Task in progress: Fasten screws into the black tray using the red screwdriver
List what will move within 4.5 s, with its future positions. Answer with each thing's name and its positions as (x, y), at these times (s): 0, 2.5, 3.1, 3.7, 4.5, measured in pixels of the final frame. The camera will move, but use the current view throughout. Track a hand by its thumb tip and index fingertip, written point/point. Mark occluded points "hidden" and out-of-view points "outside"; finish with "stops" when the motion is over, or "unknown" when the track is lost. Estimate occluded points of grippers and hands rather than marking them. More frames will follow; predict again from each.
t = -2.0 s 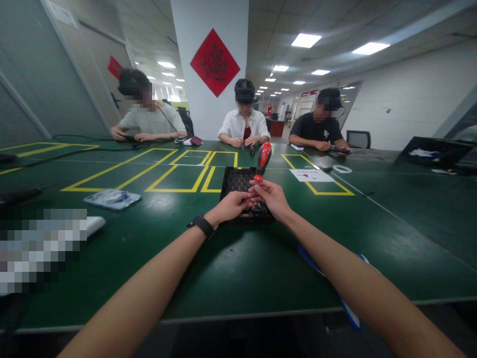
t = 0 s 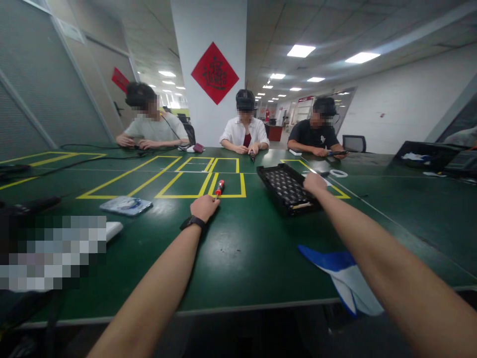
small wooden-handled brush: (301, 206) (392, 243) stops

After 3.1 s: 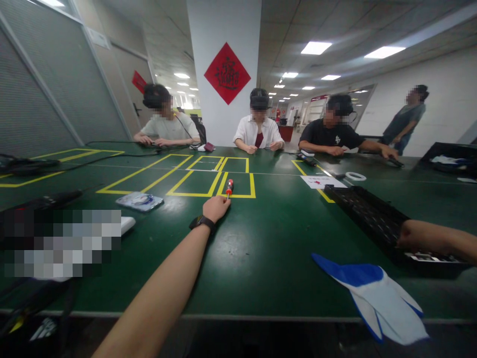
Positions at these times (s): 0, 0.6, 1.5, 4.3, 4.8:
right hand: (396, 239)/(406, 249) (415, 248)/(407, 246) (399, 231)/(400, 229) (426, 249)/(433, 252) (408, 236)/(410, 239)

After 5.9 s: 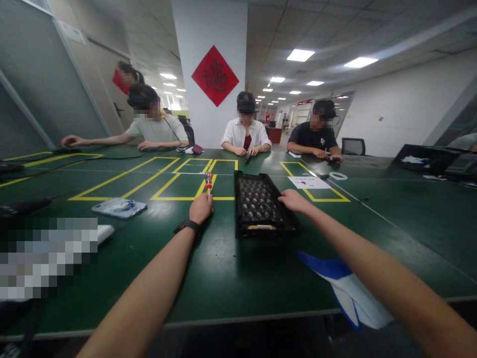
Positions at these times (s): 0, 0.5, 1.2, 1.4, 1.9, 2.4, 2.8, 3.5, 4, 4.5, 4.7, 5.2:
red and black screwdriver: (209, 187) (210, 171) (240, 181) (237, 180) (238, 179) (271, 184) (267, 200) stops
black tray: (262, 205) (243, 210) (243, 210) (243, 210) (243, 210) (244, 212) (243, 210) stops
small wooden-handled brush: (261, 228) (261, 228) (236, 235) (237, 235) (240, 217) (240, 217) (240, 217) (242, 215) (252, 197) (237, 222) (238, 226) (241, 226)
left hand: (212, 195)/(212, 203) (212, 186)/(212, 190) (236, 195)/(233, 203) (234, 193)/(232, 203) (234, 193)/(233, 200) (237, 197)/(236, 198) (222, 202)/(226, 194) (223, 201)/(228, 194) (222, 201)/(228, 193) (224, 200)/(226, 190) stops
right hand: (281, 198)/(283, 203) (264, 203)/(264, 206) (241, 236)/(239, 235) (240, 235)/(239, 234) (236, 197)/(237, 196) (266, 185)/(263, 190) (265, 202)/(270, 200) (240, 214)/(241, 213) (252, 200)/(251, 195) (238, 221)/(235, 220) (241, 225)/(237, 224) (242, 228)/(239, 226)

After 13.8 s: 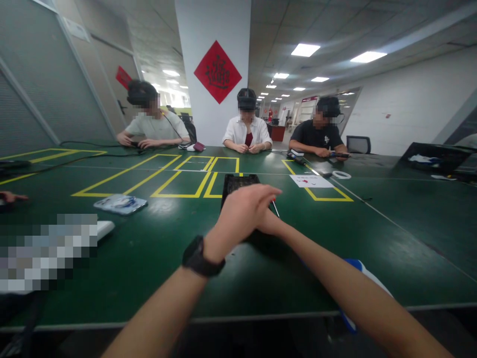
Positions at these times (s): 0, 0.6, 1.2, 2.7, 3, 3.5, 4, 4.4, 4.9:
left hand: (272, 200)/(283, 198) (223, 195)/(226, 188) (224, 196)/(226, 188) (223, 196)/(230, 199) stops

